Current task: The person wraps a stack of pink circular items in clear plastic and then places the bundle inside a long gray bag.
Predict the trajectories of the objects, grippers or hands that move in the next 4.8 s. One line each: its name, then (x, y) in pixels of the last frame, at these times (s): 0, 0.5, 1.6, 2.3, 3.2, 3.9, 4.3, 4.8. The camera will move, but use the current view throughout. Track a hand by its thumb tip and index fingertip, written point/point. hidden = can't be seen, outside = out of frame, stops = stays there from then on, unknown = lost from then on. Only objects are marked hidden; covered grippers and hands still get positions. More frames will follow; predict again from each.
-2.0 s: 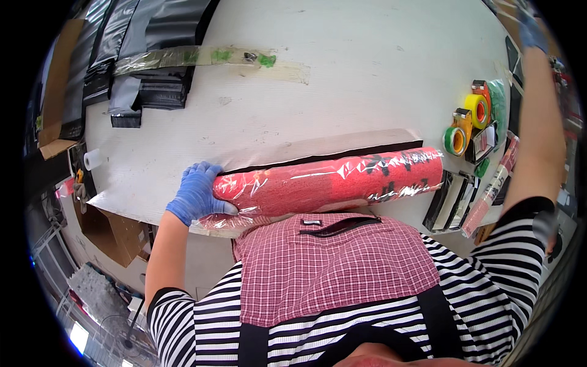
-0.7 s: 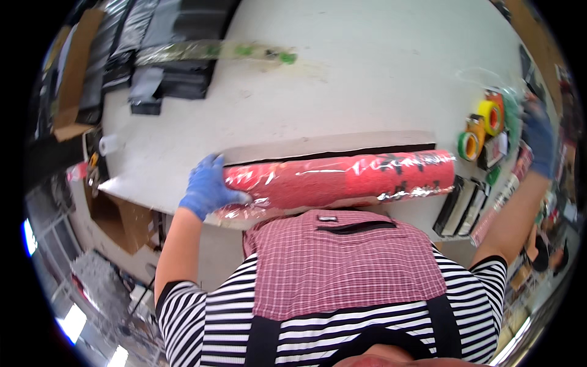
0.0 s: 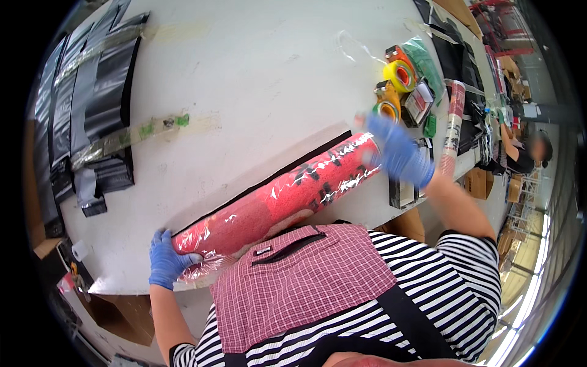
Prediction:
rolled red mat in clear plastic: (280, 199) (258, 211) (248, 179) (251, 152) (246, 145) (256, 148) (239, 156) (244, 149)
thin clear plastic strip: (353, 48) (353, 48) (353, 48) (353, 48) (353, 48) (396, 41) (379, 38) (381, 228)
left hand: (199, 261)/(167, 231) (171, 250)/(148, 237) (165, 233)/(147, 190) (175, 227)/(163, 187) (170, 222)/(159, 183) (175, 233)/(150, 197) (171, 230)/(148, 193) (173, 227)/(149, 192)
right hand: (369, 148)/(362, 114) (336, 187)/(321, 163) (334, 141)/(306, 116) (354, 166)/(364, 159) (386, 172)/(383, 170) (380, 60)/(379, 60) (384, 57)/(381, 57) (475, 180)/(470, 180)

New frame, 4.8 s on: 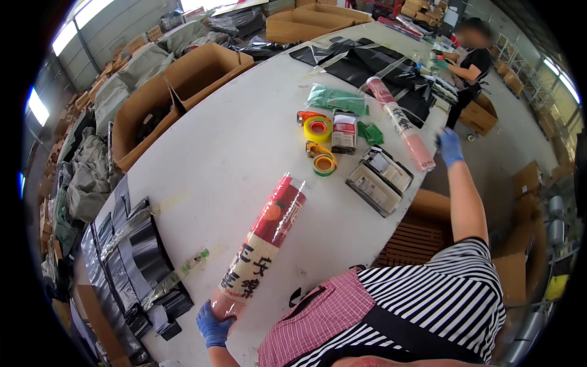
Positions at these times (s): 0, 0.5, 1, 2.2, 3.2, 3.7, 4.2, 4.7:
rolled red mat in clear plastic: (259, 250) (250, 252) (269, 254) (278, 286) (285, 284) (274, 268) (265, 212) (271, 207)
thin clear plastic strip: (398, 238) (463, 326) hidden hidden hidden hidden hidden hidden
left hand: (235, 320)/(208, 302) (230, 312)/(206, 292) (253, 325)/(226, 312) (256, 344)/(241, 331) (259, 342)/(238, 323) (276, 333)/(268, 316) (147, 306)/(141, 299) (143, 325)/(144, 323)
right hand: (438, 131)/(436, 136) (448, 335)/(444, 338) (450, 307)/(447, 308) (328, 258)/(330, 243) (407, 296)/(411, 293) (283, 242)/(285, 235) (291, 237)/(303, 209) (300, 234)/(310, 209)

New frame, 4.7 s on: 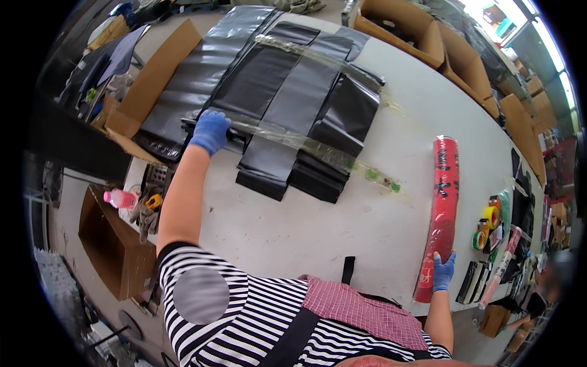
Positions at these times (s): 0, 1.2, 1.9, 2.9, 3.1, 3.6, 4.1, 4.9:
rolled red mat in clear plastic: (443, 218) (446, 218) hidden (433, 215) (439, 219) (427, 218) (425, 263) (392, 299)
long gray plastic bag: (254, 81) (248, 90) (251, 89) hidden (441, 106) (408, 148) (403, 163) (433, 191)
left hand: (224, 131)/(227, 130) (221, 160)/(222, 148) (215, 144)/(215, 144) unknown

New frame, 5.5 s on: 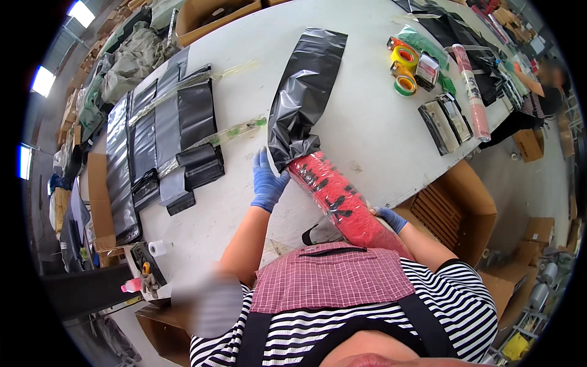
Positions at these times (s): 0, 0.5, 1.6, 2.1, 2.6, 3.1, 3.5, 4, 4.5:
rolled red mat in clear plastic: (344, 204) (350, 205) (358, 207) (306, 171) (314, 157) hidden hidden hidden hidden
long gray plastic bag: (303, 96) (283, 100) (301, 105) (271, 78) (279, 70) (314, 128) (321, 109) (303, 105) (288, 111)
left hand: (288, 163)/(283, 151) (302, 176)/(296, 178) (326, 193)/(322, 195) (274, 137)/(274, 136) (287, 139)/(289, 138) (315, 216)/(318, 216) (316, 188)/(317, 191) (299, 190)/(298, 193) (287, 201)/(288, 203)
right hand: (372, 210)/(355, 213) (366, 211)/(352, 212) (371, 196)/(356, 196) (304, 119)/(307, 123) (324, 128)/(322, 127) (350, 212)/(345, 209) (360, 186)/(359, 186) (439, 134)/(435, 132) (448, 88)/(450, 86)

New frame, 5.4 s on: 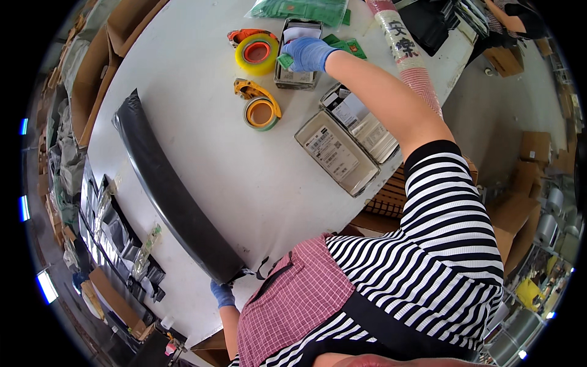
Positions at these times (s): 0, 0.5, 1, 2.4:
long gray plastic bag: (167, 195) (168, 198) (167, 196) (158, 237)
small green packet: (285, 61) (280, 73) (279, 77) (254, 211)
small red and white card: (298, 68) (300, 53) (301, 53) (233, 251)
left hand: (218, 272)/(223, 272) (216, 275)/(221, 274) (215, 273)/(221, 273) (234, 247)/(213, 219)
right hand: (290, 66)/(286, 56) (292, 67)/(290, 67) (290, 70)/(289, 71) (257, 202)/(255, 193)

